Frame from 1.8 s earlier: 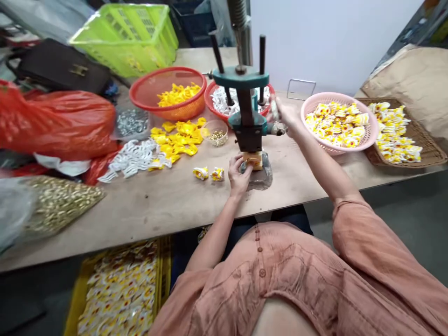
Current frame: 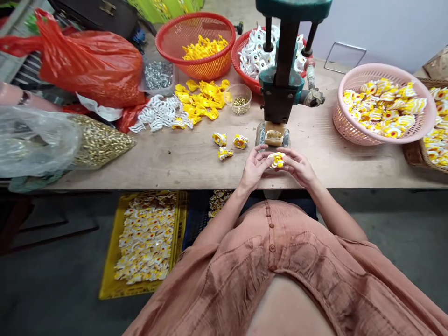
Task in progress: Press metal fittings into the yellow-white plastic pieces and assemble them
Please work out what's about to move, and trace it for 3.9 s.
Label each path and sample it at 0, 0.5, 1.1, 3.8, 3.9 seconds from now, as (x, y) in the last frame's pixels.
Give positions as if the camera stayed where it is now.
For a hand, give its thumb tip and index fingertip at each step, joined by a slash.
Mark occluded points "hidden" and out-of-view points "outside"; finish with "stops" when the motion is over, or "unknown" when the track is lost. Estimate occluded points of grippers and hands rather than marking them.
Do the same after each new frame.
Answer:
yellow-white plastic clip: (277, 161) (275, 142) (274, 133) (222, 143) (222, 143)
left hand: (273, 158)/(270, 148) (273, 151)/(269, 143) (271, 134)/(268, 132) (254, 146)/(259, 135) (252, 146)/(257, 142)
right hand: (282, 157)/(277, 151) (278, 152)/(280, 142) (280, 136)/(274, 134) (352, 104)/(349, 89) (354, 100)/(352, 89)

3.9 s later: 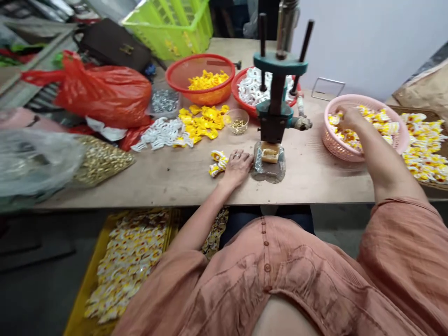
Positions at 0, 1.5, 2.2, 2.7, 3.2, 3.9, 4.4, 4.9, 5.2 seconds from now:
metal press lever with red knob: (300, 105) (300, 105) (300, 105) (300, 105) (297, 158) (338, 106) (300, 106) stops
yellow-white plastic clip: (337, 118) (271, 161) (269, 154) (270, 156) (270, 156) (269, 154) (263, 161) (228, 178) (228, 178)
left hand: (249, 164)/(254, 160) (269, 171)/(267, 158) (267, 154)/(268, 151) (273, 179)/(259, 148) (278, 177)/(252, 147) (269, 162)/(261, 149) (254, 159)/(257, 155) (254, 172)/(248, 152) (277, 178)/(261, 149)
right hand: (340, 122)/(337, 113) (272, 171)/(271, 160) (273, 159)/(270, 151) (300, 105)/(293, 117) (279, 169)/(292, 173) (311, 108)/(311, 111) (319, 99)/(317, 109) unknown

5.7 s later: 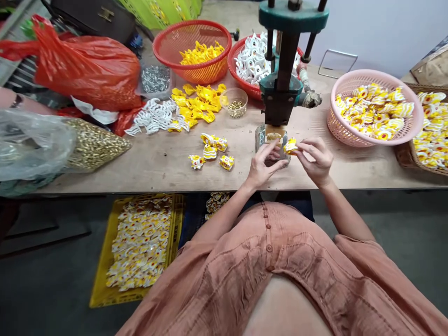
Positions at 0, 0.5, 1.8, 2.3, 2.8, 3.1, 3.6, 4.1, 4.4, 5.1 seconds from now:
metal press lever with red knob: (305, 80) (305, 80) (306, 144) (308, 83) stops
yellow-white plastic clip: (290, 147) (275, 140) (273, 142) (271, 137) (232, 151) (223, 153) (224, 152) stops
yellow-white plastic clip: hidden hidden hidden hidden hidden hidden (325, 122) (280, 163) (278, 151) (275, 140)
left hand: (284, 162)/(276, 140) (271, 142)/(270, 136) (280, 163)/(257, 132) (271, 138)/(271, 136) (226, 151)/(233, 141) (219, 154)/(227, 143) (252, 150)/(257, 138) (278, 177)/(279, 153) (272, 156)/(272, 149) (270, 140)/(268, 136)
right hand: (294, 152)/(292, 147) (280, 145)/(278, 138) (287, 158)/(296, 157) (307, 53)/(309, 79) unknown

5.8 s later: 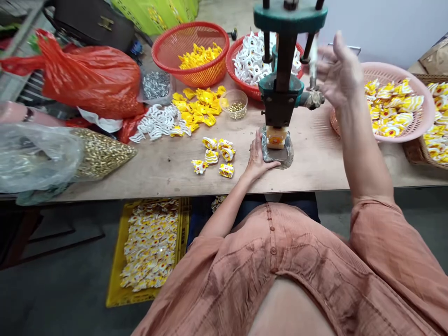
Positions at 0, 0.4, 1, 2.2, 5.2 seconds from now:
metal press lever with red knob: (314, 63) (311, 138) hidden (311, 76) (311, 76)
yellow-white plastic clip: (276, 139) (276, 139) (272, 137) (235, 150) (235, 150)
yellow-white plastic clip: hidden hidden hidden (296, 151) (238, 149)
left hand: (280, 164)/(257, 129) (282, 165)/(259, 130) (272, 137)/(270, 136) (294, 162)/(291, 145) (232, 148)/(235, 140)
right hand: (338, 31)/(316, 51) (283, 172)/(298, 166) unknown

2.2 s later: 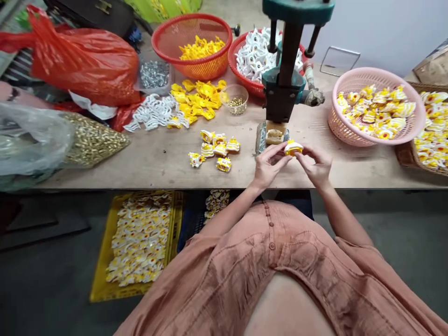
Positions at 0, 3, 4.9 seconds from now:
metal press lever with red knob: (310, 78) (310, 78) (326, 42)
yellow-white plastic clip: (293, 148) (236, 145) (243, 156)
left hand: (291, 159)/(289, 142) (231, 144)/(234, 135) (280, 161)/(264, 124)

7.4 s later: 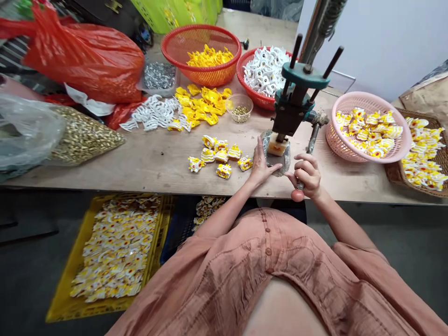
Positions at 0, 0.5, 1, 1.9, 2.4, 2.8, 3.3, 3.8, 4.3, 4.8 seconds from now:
metal press lever with red knob: (308, 157) (366, 63) (344, 79) (319, 98) stops
yellow-white plastic clip: (277, 147) (277, 147) (277, 143) (286, 172) (285, 178) (283, 180) (282, 183) (281, 185) (279, 148) (277, 144)
left hand: (284, 164)/(262, 134) (281, 162)/(265, 136) (275, 142)/(272, 142) (280, 179)/(279, 168) (284, 187)/(283, 171) (277, 184)/(275, 175) (280, 192)/(278, 181) (278, 192)/(277, 180) (276, 155)/(273, 145) (273, 145)/(272, 139)
right hand: (286, 171)/(297, 177) (292, 141)/(296, 143) unknown

